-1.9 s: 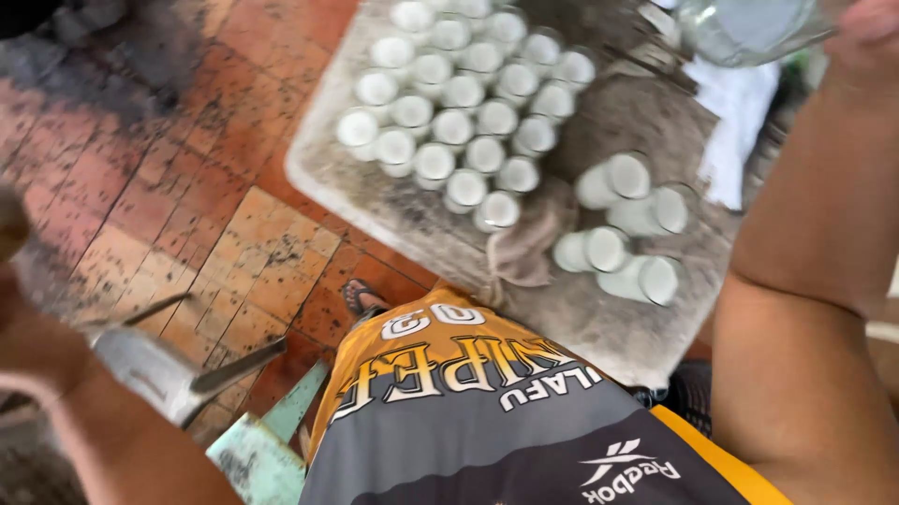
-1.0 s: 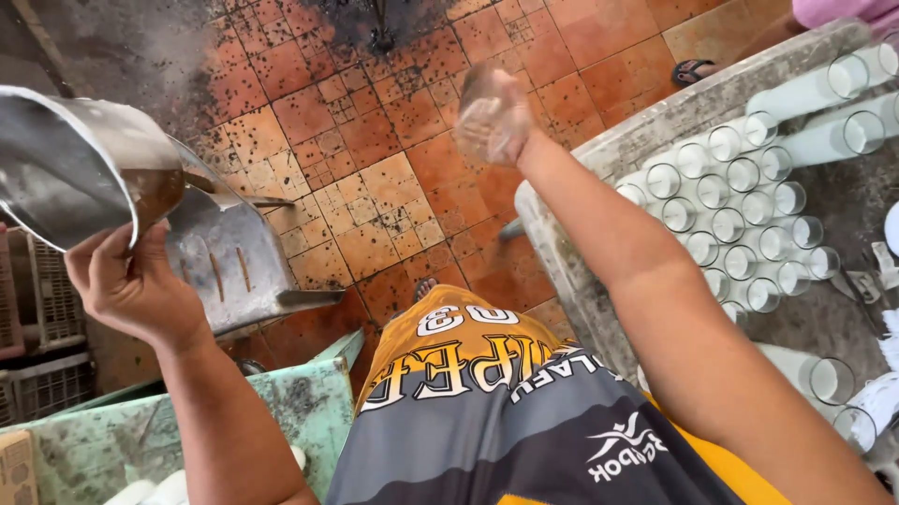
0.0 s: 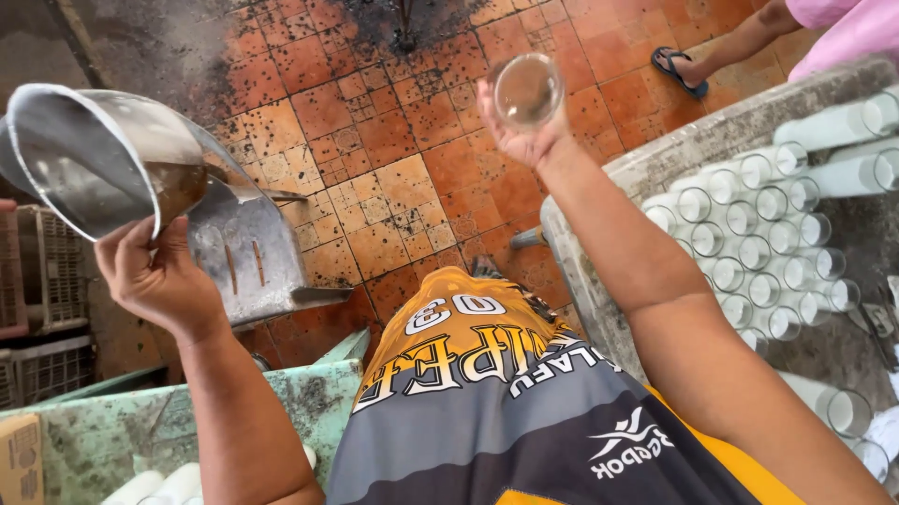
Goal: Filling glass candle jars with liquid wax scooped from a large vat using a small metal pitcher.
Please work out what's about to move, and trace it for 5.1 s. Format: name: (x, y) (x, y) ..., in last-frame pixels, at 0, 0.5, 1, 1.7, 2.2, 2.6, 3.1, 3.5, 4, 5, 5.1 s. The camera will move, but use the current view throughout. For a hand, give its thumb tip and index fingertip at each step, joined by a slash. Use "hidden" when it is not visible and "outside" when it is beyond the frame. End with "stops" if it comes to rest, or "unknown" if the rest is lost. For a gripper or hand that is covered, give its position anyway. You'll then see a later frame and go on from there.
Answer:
small metal pitcher: (104, 161) (92, 141) (23, 62) outside outside outside outside outside outside outside outside
tall clear glass candle jar: (527, 93) (470, 105) (416, 54) outside outside outside outside outside outside outside outside
left hand: (179, 213)/(160, 219) (167, 189)/(150, 190) (101, 97)/(92, 104) outside outside outside outside outside outside outside outside
right hand: (548, 56)/(481, 84) (470, 75)/(457, 100) (403, 24)/(405, 56) outside outside outside outside outside outside outside outside

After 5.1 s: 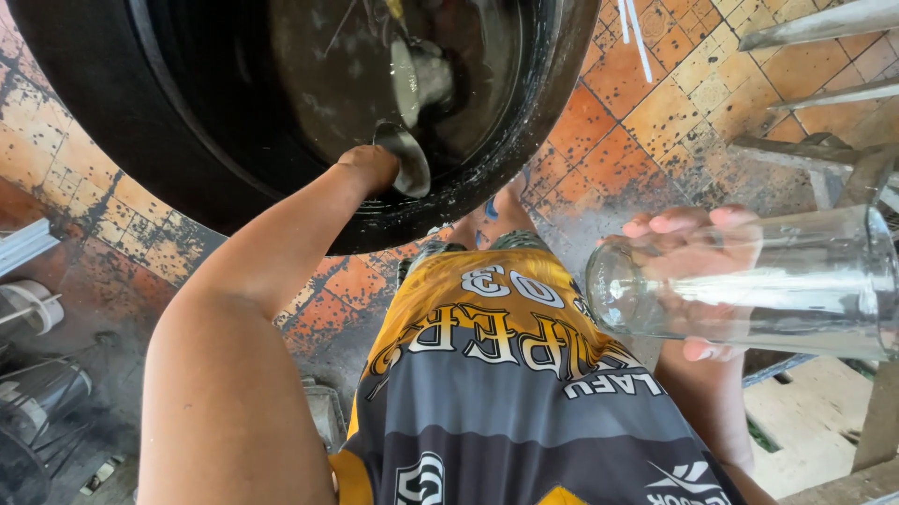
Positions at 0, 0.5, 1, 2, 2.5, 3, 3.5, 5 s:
small metal pitcher: (405, 159) (415, 144) (413, 127) (424, 81) (457, 21) (410, 32) (267, 151) (283, 187)
tall clear glass candle jar: (747, 285) (708, 268) (698, 241) (693, 203) (662, 229) (613, 158) (482, 78) (469, 100)
left hand: (377, 172)/(387, 174) (396, 160)/(399, 156) (406, 144)/(403, 151) (419, 92)/(413, 98) (445, 66)/(446, 66) (387, 96)/(389, 98) (275, 236)/(273, 237) (254, 266)/(282, 271)
right hand: (693, 360)/(720, 219) (653, 333)/(684, 211) (639, 310)/(676, 182) (671, 264)/(647, 163) (619, 302)/(644, 180) (547, 226)/(613, 96) (442, 145)/(492, 40) (444, 150)/(473, 65)

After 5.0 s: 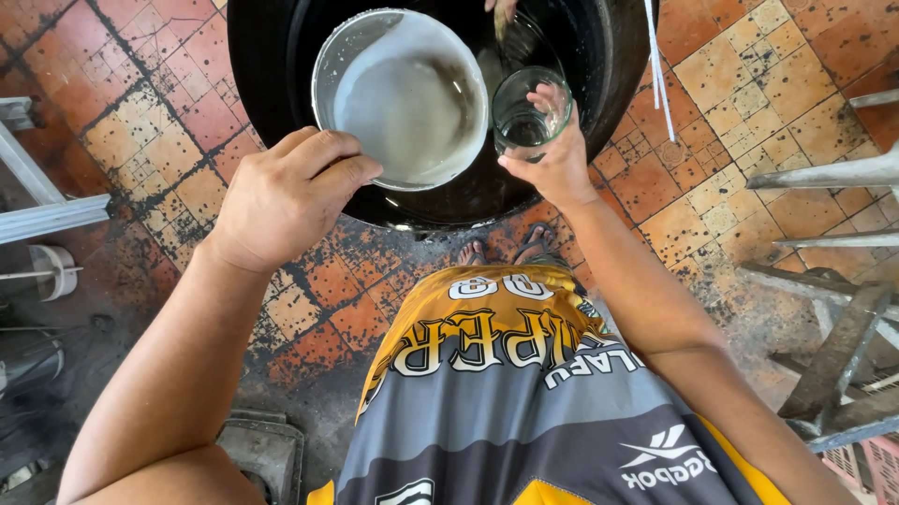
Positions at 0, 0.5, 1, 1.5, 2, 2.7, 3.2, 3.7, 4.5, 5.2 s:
small metal pitcher: (400, 100) (407, 95) (435, 82) (453, 78) (455, 77) (458, 77) (466, 77) (484, 62) (376, 51) (420, 155)
tall clear glass candle jar: (531, 115) (521, 124) (514, 131) (518, 132) (518, 130) (517, 131) (518, 131) (516, 131) (545, 114) (577, 120)
left hand: (354, 159)/(373, 167) (356, 151)/(379, 163) (367, 136)/(401, 150) (379, 125)/(407, 150) (366, 124)/(391, 160) (379, 116)/(396, 160) (411, 120)/(413, 162) (451, 151)/(441, 172) (344, 90)/(354, 87) (428, 166)/(423, 173)
right hand: (500, 155)/(540, 88) (494, 167)/(530, 95) (488, 174)/(515, 101) (488, 172)/(514, 96) (489, 173)/(518, 102) (488, 175)/(522, 101) (489, 175)/(523, 101) (488, 175)/(524, 99) (504, 151)/(547, 92) (515, 128)/(594, 80)

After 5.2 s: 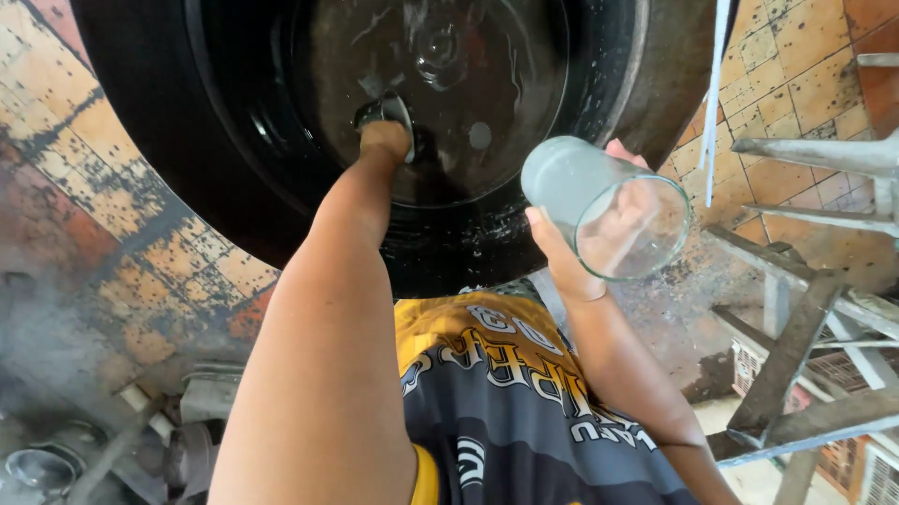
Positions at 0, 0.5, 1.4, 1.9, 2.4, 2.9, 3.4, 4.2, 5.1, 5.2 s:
small metal pitcher: (388, 121) (416, 115) (495, 105) (392, 148) (367, 188) (439, 217) (482, 225) (534, 255) (414, 91) (407, 82)
tall clear glass candle jar: (604, 208) (603, 202) (579, 201) (560, 175) (536, 164) (526, 167) (534, 170) (535, 172) (555, 162) (569, 171)
left hand: (398, 136)/(391, 141) (427, 137)/(422, 138) (459, 135)/(459, 137) (351, 196)/(343, 208) (303, 245)/(325, 265) (306, 255)/(365, 286) (334, 248)/(367, 299) (453, 289)/(425, 320) unknown
right hand: (523, 198)/(633, 162) (517, 199)/(632, 157) (517, 211)/(599, 171) (499, 206)/(588, 148) (488, 203)/(551, 153) (479, 213)/(537, 149) (481, 213)/(553, 146) (482, 212)/(560, 146) (499, 200)/(582, 151) (508, 196)/(594, 154)

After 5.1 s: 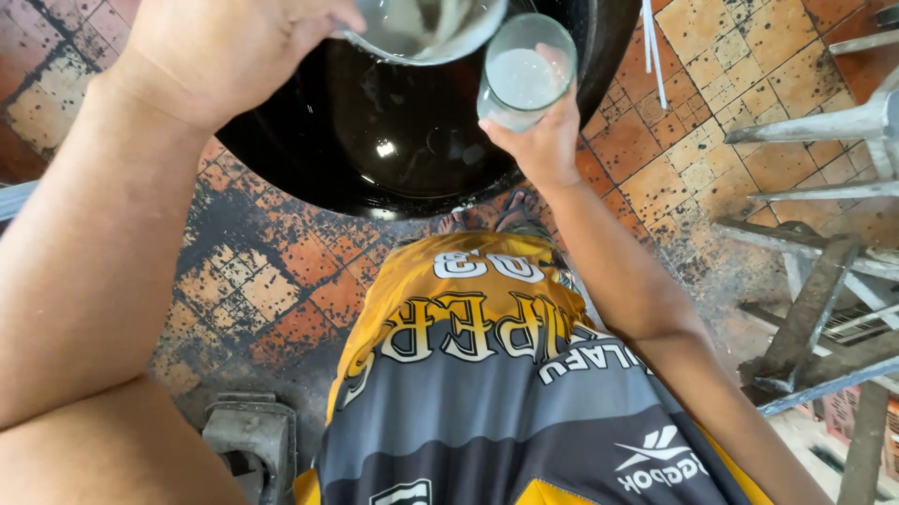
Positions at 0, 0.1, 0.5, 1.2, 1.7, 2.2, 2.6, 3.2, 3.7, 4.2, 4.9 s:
small metal pitcher: (402, 25) (397, 25) (402, 111) (419, 110) (475, 60) outside outside outside (448, 10) (498, 36) (575, 52)
tall clear glass candle jar: (525, 73) (538, 78) (561, 90) (550, 82) (545, 96) (526, 82) (526, 78) (513, 78) (513, 81) (519, 86) (551, 76)
right hand: (483, 122)/(545, 53) (490, 115)/(555, 52) (494, 107)/(576, 49) (489, 105)/(570, 38) (487, 113)/(563, 51) (485, 117)/(550, 56) (484, 119)/(550, 59) (476, 124)/(532, 62) (475, 124)/(531, 62) (477, 121)/(537, 65) (480, 120)/(546, 61)

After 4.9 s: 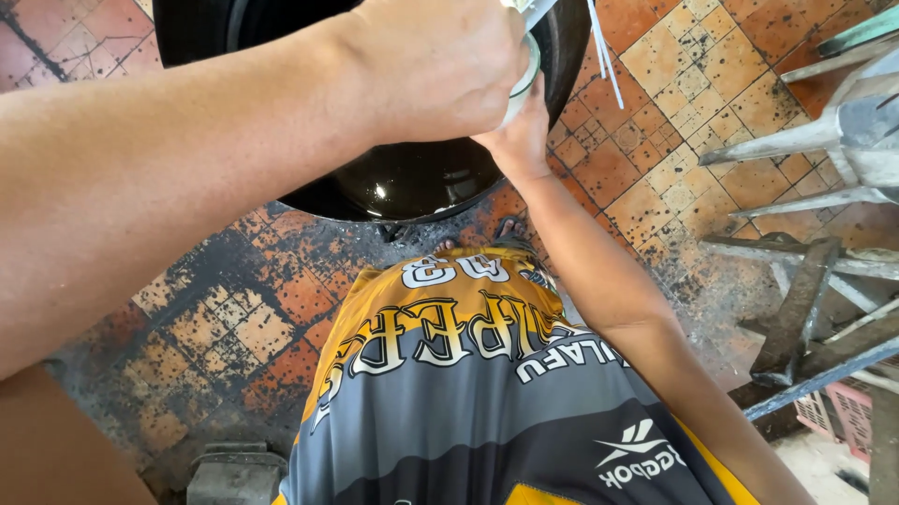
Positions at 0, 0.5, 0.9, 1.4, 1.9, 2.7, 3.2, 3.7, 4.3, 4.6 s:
small metal pitcher: (531, 11) outside (378, 131) (385, 154) (434, 127) outside outside outside (458, 4) (474, 15)
tall clear glass candle jar: (523, 73) (506, 75) (532, 90) (514, 71) (517, 74) (509, 78) (509, 77) (503, 74) (499, 70) (498, 68)
left hand: (465, 69)/(462, 67) (340, 3)/(345, 21) (361, 136)/(367, 144) (399, 169)/(397, 175) (419, 141)/(423, 146) outside/(368, 7) outside/(339, 12) outside/(343, 18) (382, 20)/(370, 50) (391, 21)/(383, 45)
right hand: (462, 117)/(517, 61) (468, 116)/(533, 59) (483, 120)/(565, 74) (463, 99)/(532, 30) (466, 99)/(533, 26) (471, 115)/(533, 63) (472, 120)/(550, 68) (467, 118)/(545, 65) (460, 109)/(523, 53) (459, 107)/(522, 54)

